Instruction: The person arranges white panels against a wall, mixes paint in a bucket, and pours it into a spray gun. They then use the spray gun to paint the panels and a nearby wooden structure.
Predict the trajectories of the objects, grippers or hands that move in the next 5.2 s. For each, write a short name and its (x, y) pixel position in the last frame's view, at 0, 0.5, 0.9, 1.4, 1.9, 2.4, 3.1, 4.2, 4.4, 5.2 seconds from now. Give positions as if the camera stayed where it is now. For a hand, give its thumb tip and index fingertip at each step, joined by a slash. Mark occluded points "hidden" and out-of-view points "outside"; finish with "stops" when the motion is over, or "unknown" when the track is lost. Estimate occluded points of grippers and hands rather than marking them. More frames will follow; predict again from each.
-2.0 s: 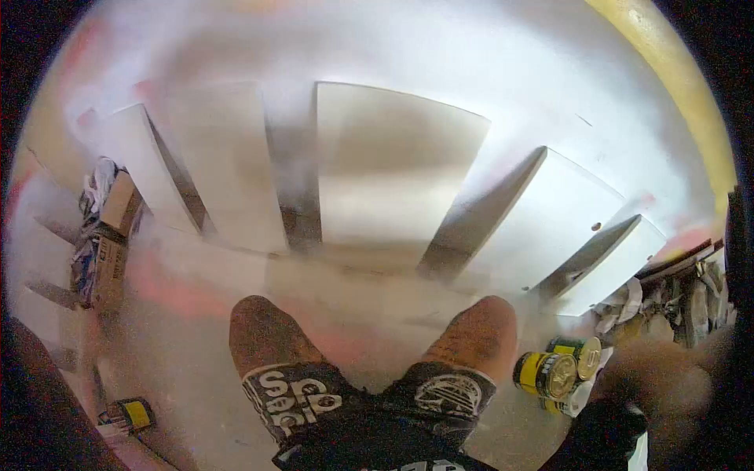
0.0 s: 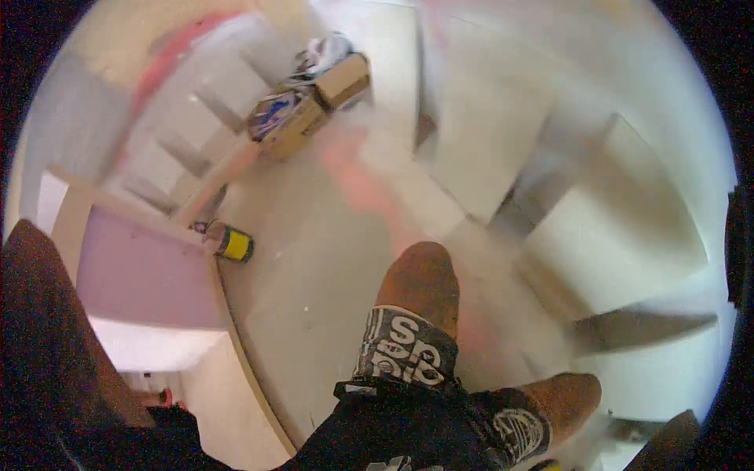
wide white door panel with hinge holes: (654, 374) (654, 374) (654, 374) (654, 374) (657, 383) (658, 383) (653, 375) (651, 440) (655, 443) (642, 424)

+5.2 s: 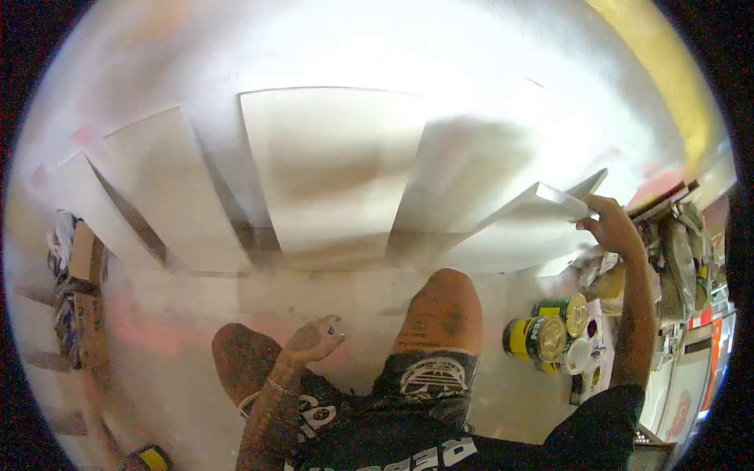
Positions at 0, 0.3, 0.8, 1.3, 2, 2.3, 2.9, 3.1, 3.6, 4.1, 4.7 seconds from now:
wide white door panel with hinge holes: (528, 233) (552, 251) (573, 267) (536, 227) (502, 216) (495, 204) (500, 210) (505, 207) (510, 209) (504, 203) (501, 204)
right hand: (584, 224)/(583, 212) (611, 226)/(616, 213) (616, 213)/(612, 207) (596, 185)/(597, 204) (557, 158)/(555, 174) (546, 146)/(544, 158) (564, 163)/(559, 156) (567, 162)/(562, 156) (566, 163)/(562, 155) (561, 153)/(556, 149) (566, 149)/(559, 147)

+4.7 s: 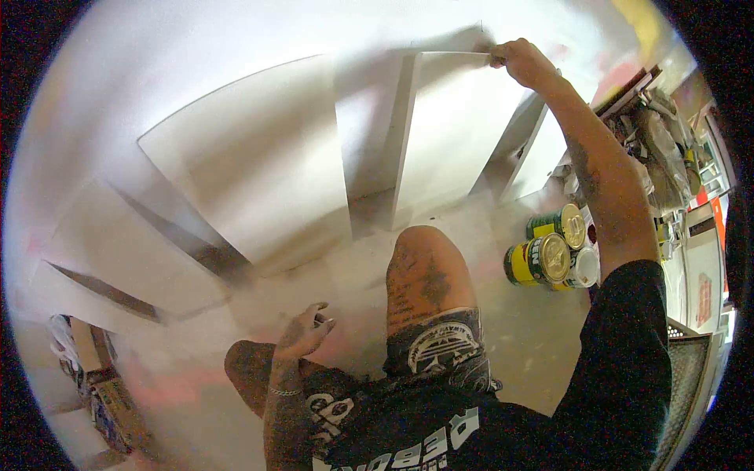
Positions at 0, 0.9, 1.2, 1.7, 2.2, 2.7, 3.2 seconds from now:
wide white door panel with hinge holes: (454, 135) (458, 137) (459, 135) (449, 133) (442, 120) stops
narrow white door panel with hinge holes: (540, 155) (540, 155) (540, 155) (540, 155) (540, 155) (540, 155) (589, 109)
left hand: (333, 323)/(324, 307) (331, 325)/(323, 307) (333, 325)/(324, 307) (344, 324)/(332, 307) outside unknown
right hand: (504, 56)/(495, 57) (507, 60)/(498, 60) (502, 56)/(494, 56) (494, 61)/(484, 53) (512, 153)/(506, 151) (560, 97)/(575, 91) (549, 81)/(576, 66)

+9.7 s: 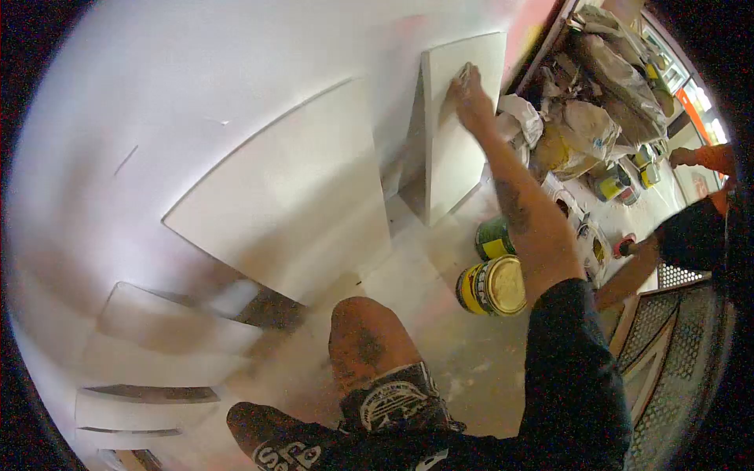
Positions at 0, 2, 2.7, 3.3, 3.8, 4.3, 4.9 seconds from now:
narrow white door panel with hinge holes: (459, 130) hidden hidden (442, 163) stops

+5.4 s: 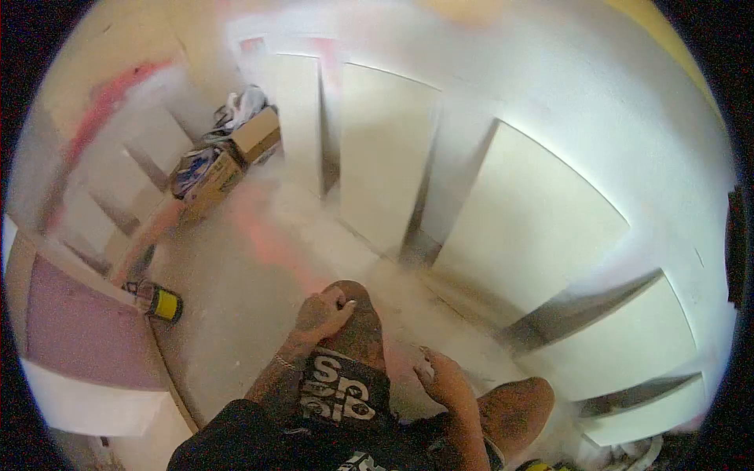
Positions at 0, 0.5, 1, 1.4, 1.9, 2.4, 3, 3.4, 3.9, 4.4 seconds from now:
left hand: (353, 303)/(338, 306) (355, 304)/(342, 301) (360, 301)/(344, 304) (364, 305)/(348, 306) (363, 310)/(347, 313) (366, 314)/(352, 312) (367, 319)/(349, 318) (362, 311)/(346, 300) (293, 383)/(275, 361) (197, 369)/(211, 366)
right hand: (417, 369)/(424, 349) (417, 368)/(425, 348) (416, 369)/(422, 350) (412, 368)/(420, 348) (410, 368)/(417, 346) (416, 366)/(424, 346) (415, 363)/(424, 346) (409, 371)/(412, 359) (378, 444)/(382, 439) (451, 337)/(459, 332)

